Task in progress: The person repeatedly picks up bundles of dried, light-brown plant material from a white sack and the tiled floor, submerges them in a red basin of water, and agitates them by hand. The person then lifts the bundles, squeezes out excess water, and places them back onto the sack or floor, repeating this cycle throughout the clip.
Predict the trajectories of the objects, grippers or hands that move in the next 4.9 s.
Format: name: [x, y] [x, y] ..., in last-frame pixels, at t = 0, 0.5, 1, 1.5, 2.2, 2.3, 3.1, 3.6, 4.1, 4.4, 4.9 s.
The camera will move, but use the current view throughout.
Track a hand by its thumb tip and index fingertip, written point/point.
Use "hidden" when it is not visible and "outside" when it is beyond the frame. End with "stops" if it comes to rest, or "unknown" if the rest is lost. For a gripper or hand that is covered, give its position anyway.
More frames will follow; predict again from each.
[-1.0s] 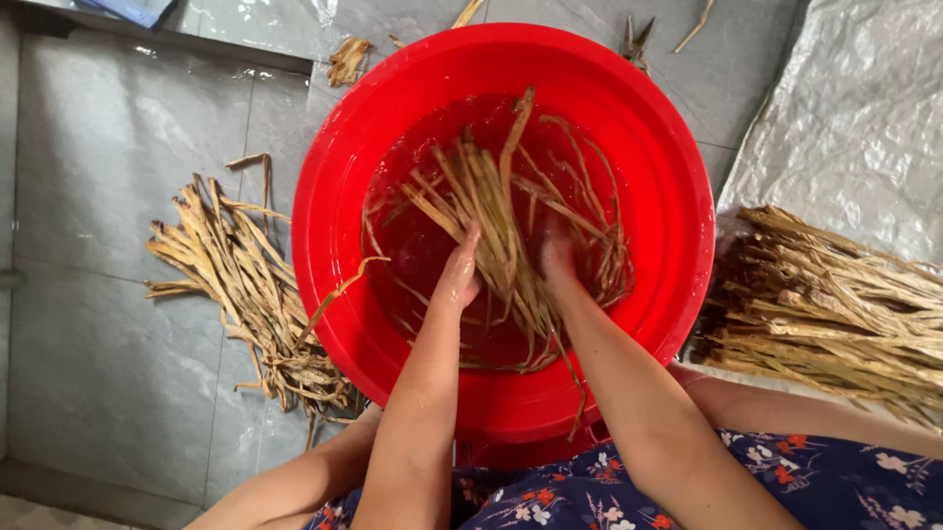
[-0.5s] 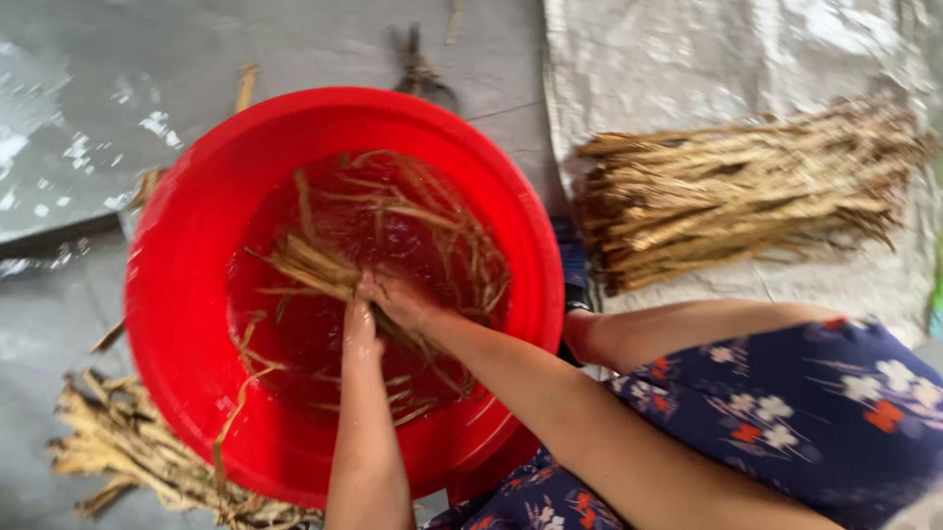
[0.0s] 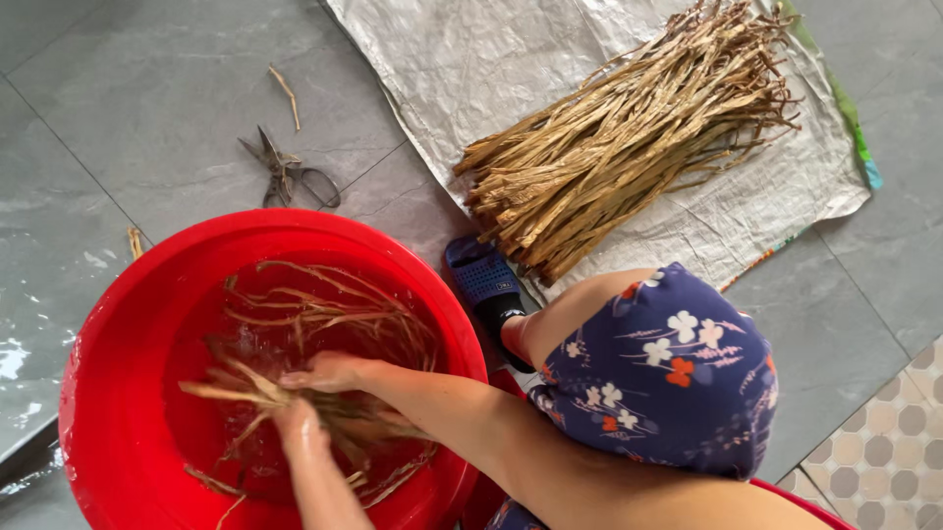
bundle of light-brown plant stalks: [309, 405] [276, 380] [355, 360] [311, 373] [317, 375] [317, 373] [313, 384] [363, 347] [296, 407] [289, 409] [300, 412]
left hand: [291, 376]/[290, 375] [253, 363]/[262, 347] [343, 359]/[348, 353] [272, 373]/[304, 357] [328, 367]/[326, 356] [326, 368]/[325, 358] [307, 366]/[303, 360] [335, 356]/[341, 352] [236, 396]/[268, 357] [223, 410]/[248, 368] [272, 400]/[274, 374]
right hand: [279, 380]/[310, 380] [252, 330]/[257, 326] [350, 338]/[349, 332] [282, 332]/[298, 318] [275, 288]/[285, 289] [292, 300]/[304, 302] [331, 362]/[334, 357] [320, 336]/[332, 331] [235, 405]/[259, 368] [236, 414]/[224, 369] [226, 367]/[217, 335]

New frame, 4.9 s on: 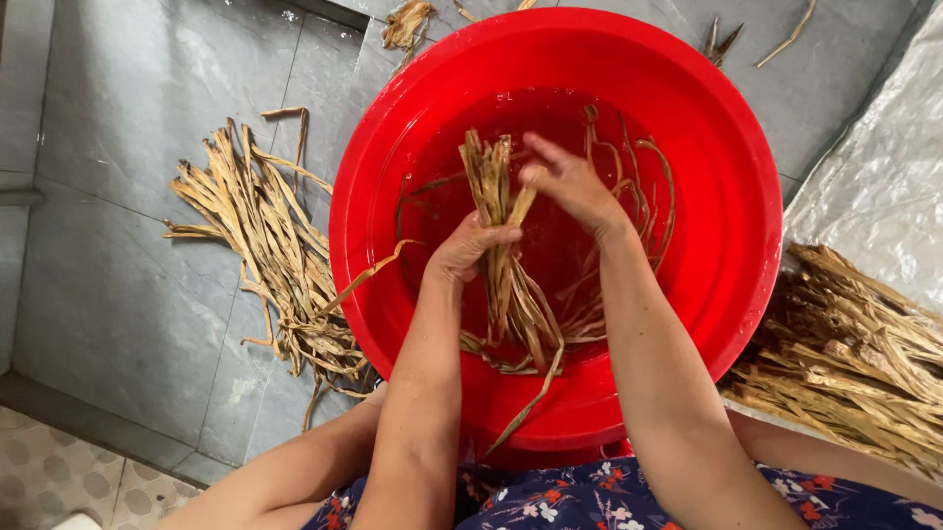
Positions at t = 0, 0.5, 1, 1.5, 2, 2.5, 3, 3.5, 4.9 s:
bundle of light-brown plant stalks: [504, 253] [491, 262] [504, 282] [441, 119] [324, 19] [552, 263] [549, 278] [549, 275] [558, 265]
left hand: [509, 225]/[511, 203] [484, 209]/[484, 206] [486, 215]/[478, 209] outside outside [491, 245]/[490, 250] [472, 232]/[464, 230] [471, 208]/[468, 213] [460, 216]/[456, 222]
right hand: [523, 169]/[530, 134] [513, 245]/[513, 245] [509, 269]/[506, 235] [518, 235]/[513, 217] [572, 162]/[553, 164] [583, 225]/[566, 223] [580, 210]/[570, 219] [587, 184]/[596, 192] [625, 138]/[609, 150]

